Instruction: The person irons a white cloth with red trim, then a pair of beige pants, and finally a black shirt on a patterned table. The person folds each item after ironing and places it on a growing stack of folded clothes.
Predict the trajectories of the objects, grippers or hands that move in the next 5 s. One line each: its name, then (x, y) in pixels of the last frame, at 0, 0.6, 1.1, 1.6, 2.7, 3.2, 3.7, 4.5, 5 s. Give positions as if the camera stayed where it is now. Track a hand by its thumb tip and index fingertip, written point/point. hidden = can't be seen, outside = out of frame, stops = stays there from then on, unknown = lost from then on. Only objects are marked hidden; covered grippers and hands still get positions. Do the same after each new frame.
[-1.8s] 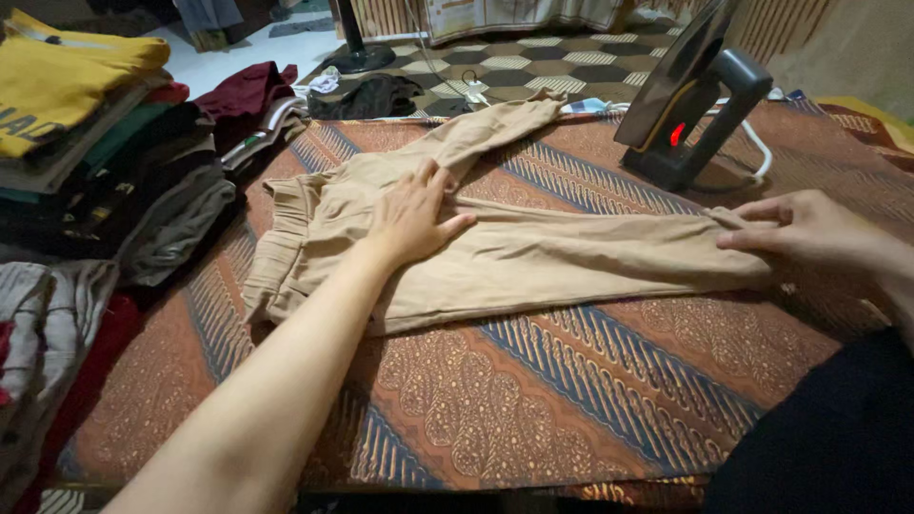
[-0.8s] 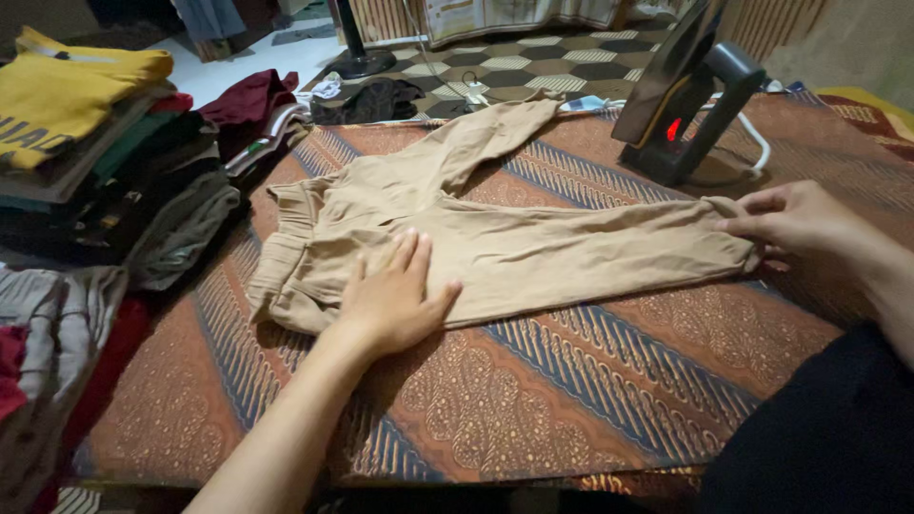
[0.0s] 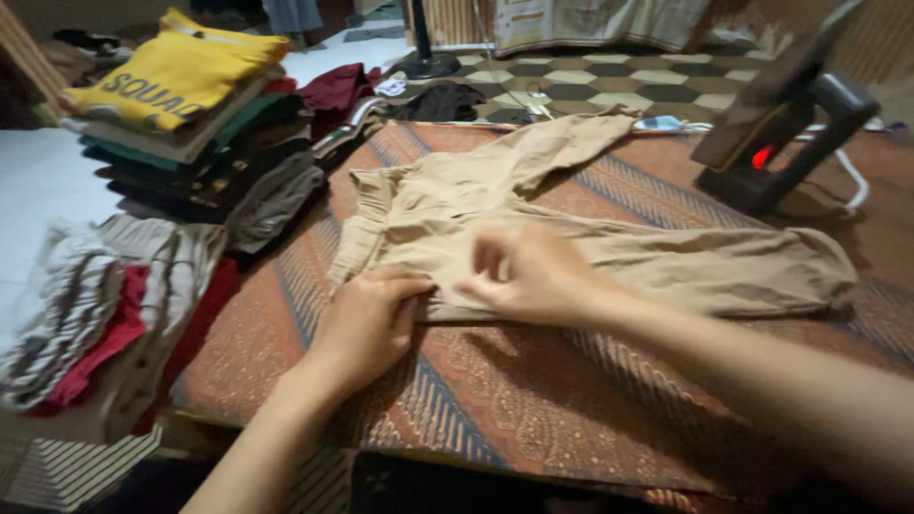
beige pants: (517, 221) (504, 217) (528, 217) (524, 219) (518, 223) (511, 225) (518, 219) (539, 227) (544, 225)
left hand: (418, 300)/(428, 286) (409, 293)/(418, 289) (433, 315)/(430, 312) (436, 308)/(427, 301) (371, 220)/(357, 216) (343, 291)/(342, 258) (580, 299)/(568, 236) (813, 232)/(774, 251) (777, 241)/(779, 237)
right hand: (462, 286)/(481, 275) (436, 296)/(456, 286) (433, 262)/(445, 261) (441, 262)/(451, 260) (452, 336)/(438, 277) (631, 308)/(544, 262) (804, 315)/(728, 263) (816, 293)/(837, 269) (812, 311)/(831, 299)

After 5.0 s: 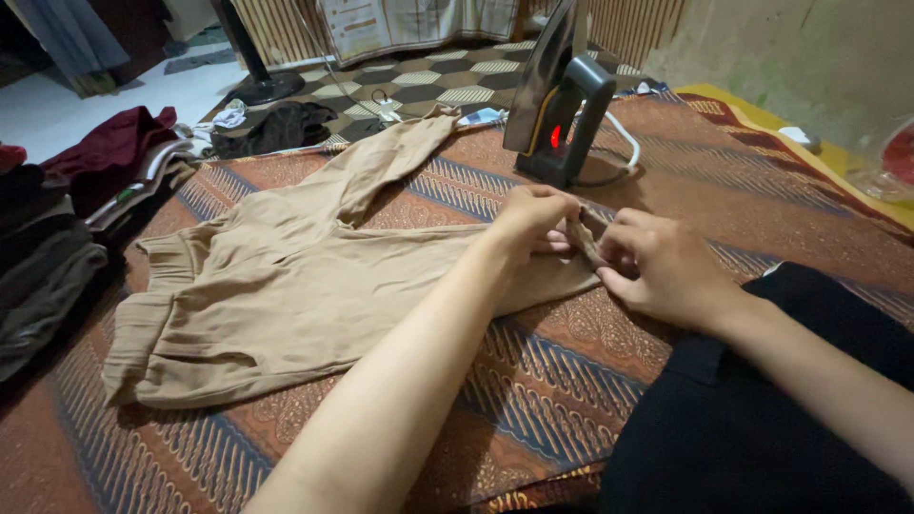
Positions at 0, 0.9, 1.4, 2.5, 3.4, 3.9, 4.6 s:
left hand: (574, 212)/(576, 207) (583, 212)/(580, 190) (566, 196)/(570, 198) (585, 202)/(586, 196) (583, 217)/(588, 216) (587, 219)/(589, 221) (587, 220)/(581, 202)
right hand: (600, 272)/(610, 258) (616, 240)/(615, 234) (612, 261)/(623, 246) (615, 252)/(632, 254) (619, 258)/(620, 250) (625, 246)/(618, 249) (608, 262)/(612, 234)

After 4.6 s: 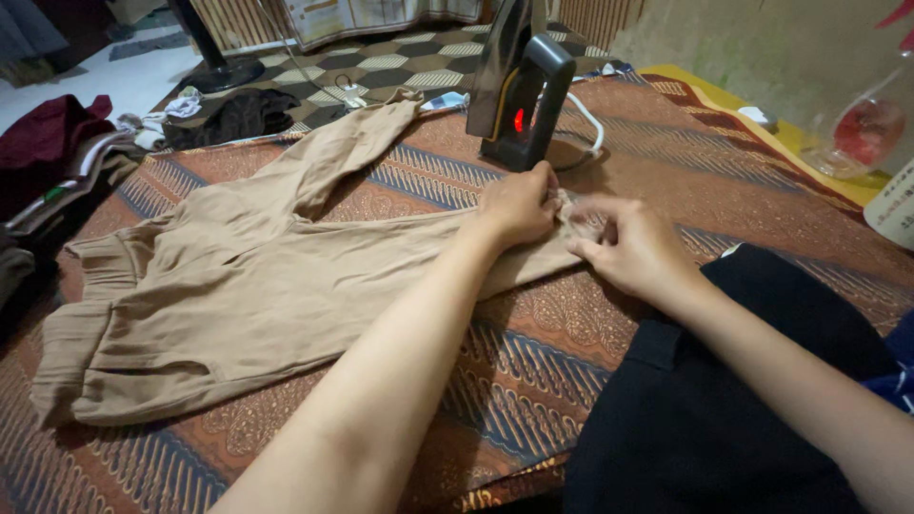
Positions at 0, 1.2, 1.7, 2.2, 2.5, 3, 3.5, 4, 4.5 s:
beige pants: (303, 251) (307, 258) (291, 267) (290, 258) (316, 303) (259, 251) (310, 310) (311, 268) (286, 273)
dark gray clothes iron: (518, 89) (433, 239) (395, 248) (377, 288) (304, 265) (335, 265) (262, 269) (248, 326) (241, 346)
left hand: (552, 204)/(546, 185) (277, 242)/(280, 226) (277, 228)/(277, 210) (91, 283)/(35, 325) (150, 280)/(93, 301) (80, 292)/(71, 299) (98, 291)/(60, 317) (91, 313)/(87, 326) (57, 328)/(52, 341)
right hand: (572, 245)/(576, 217) (379, 236)/(399, 196) (327, 238)/(376, 198) (338, 296)/(372, 256) (243, 269)/(279, 230) (272, 258)/(321, 220) (191, 258)/(235, 215) (155, 323)/(228, 270) (182, 355)/(227, 307)

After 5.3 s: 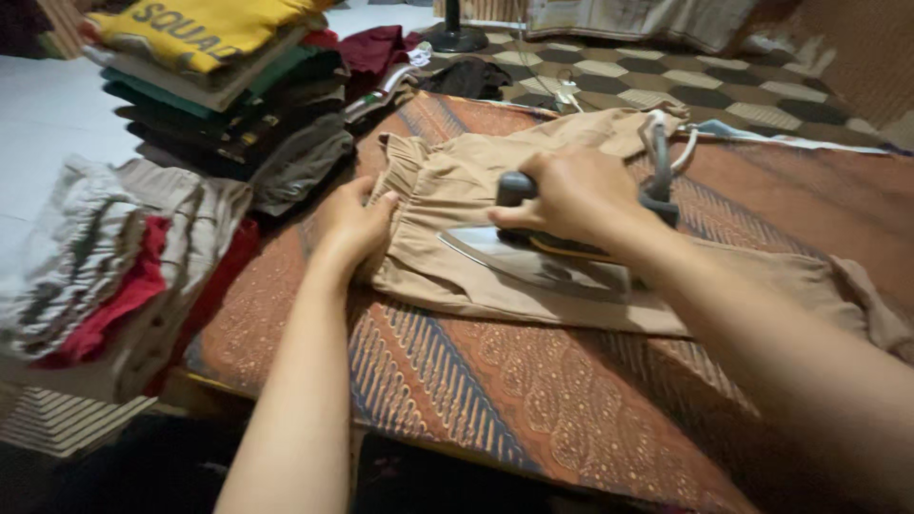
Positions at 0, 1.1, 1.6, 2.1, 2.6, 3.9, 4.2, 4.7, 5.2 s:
beige pants: (543, 221) (540, 224) (540, 242) (533, 235) (543, 234) (561, 248) (528, 238) (541, 225) (536, 223)
dark gray clothes iron: (554, 246) (697, 246) (633, 230) (516, 254) (542, 277) (513, 227) (623, 237) (723, 269) (732, 291)
left hand: (395, 198)/(382, 186) (385, 201)/(370, 191) (394, 206)/(375, 200) (375, 219)/(363, 231) (377, 219)/(360, 219) (396, 184)/(385, 171) (395, 189)/(381, 175) (393, 193)/(376, 178) (390, 194)/(375, 180)
right hand: (493, 224)/(529, 200) (631, 206)/(660, 178) (578, 198)/(618, 186) (453, 232)/(493, 208) (480, 272)/(509, 247) (456, 197)/(496, 170) (564, 200)/(616, 189) (662, 258)/(690, 233) (687, 275)/(707, 252)

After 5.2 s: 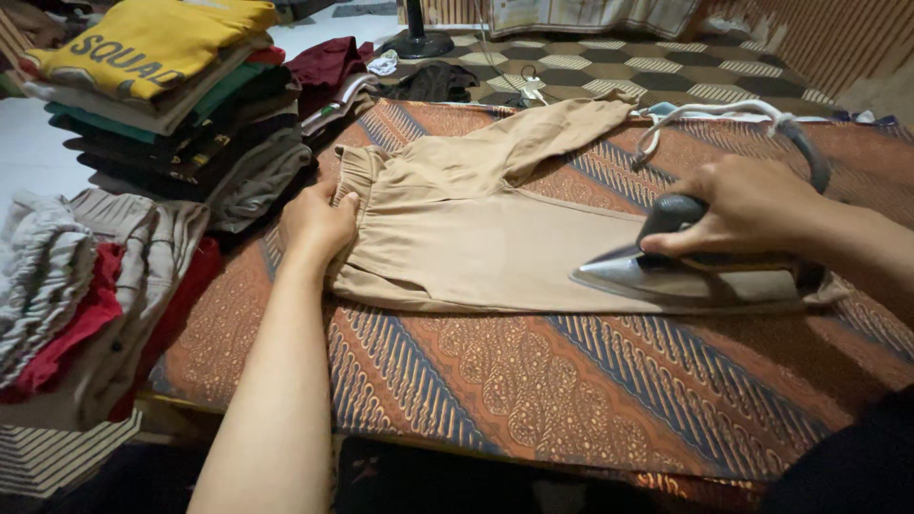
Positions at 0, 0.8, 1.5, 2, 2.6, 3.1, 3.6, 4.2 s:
beige pants: (503, 214) (499, 214) (528, 218) stops
dark gray clothes iron: (693, 266) (675, 262) outside outside outside outside outside outside
left hand: (355, 196)/(340, 183) (343, 195)/(313, 196) (667, 260)/(675, 239) (785, 288)/(807, 260) (787, 268)/(804, 258) (780, 272)/(792, 263) (751, 263)/(749, 257) (727, 259)/(725, 247)
right hand: (648, 253)/(668, 230) (621, 253)/(644, 229) (849, 159)/outside (897, 198)/outside (907, 215)/outside (877, 239)/outside (835, 266)/outside (850, 270)/outside

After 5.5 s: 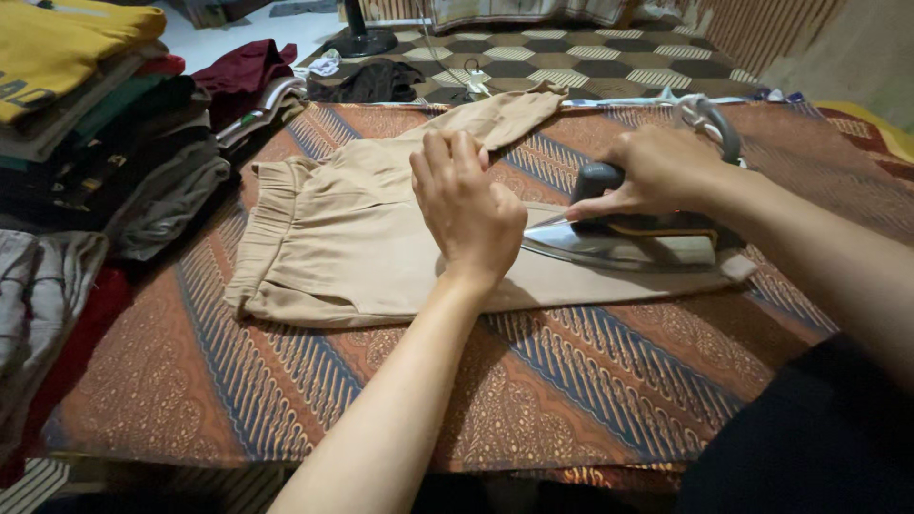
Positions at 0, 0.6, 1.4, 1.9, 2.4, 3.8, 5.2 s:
beige pants: (417, 228) (417, 228) (417, 228) (417, 228) (445, 216) (485, 284) (530, 289)
dark gray clothes iron: (628, 231) (627, 254) (565, 246) (620, 164) (688, 156) stops
left hand: (485, 180)/(479, 159) (485, 200)/(479, 174) (435, 223)/(424, 200) (398, 245)/(390, 220) (300, 206)/(245, 211) (361, 226)/(343, 232) (522, 278)/(502, 279)
right hand: (575, 226)/(605, 191) (591, 245)/(615, 225) (535, 235)/(568, 193) (591, 161)/(619, 125) (670, 199)/(686, 205) (546, 148)/(554, 135) (794, 230)/(822, 235)

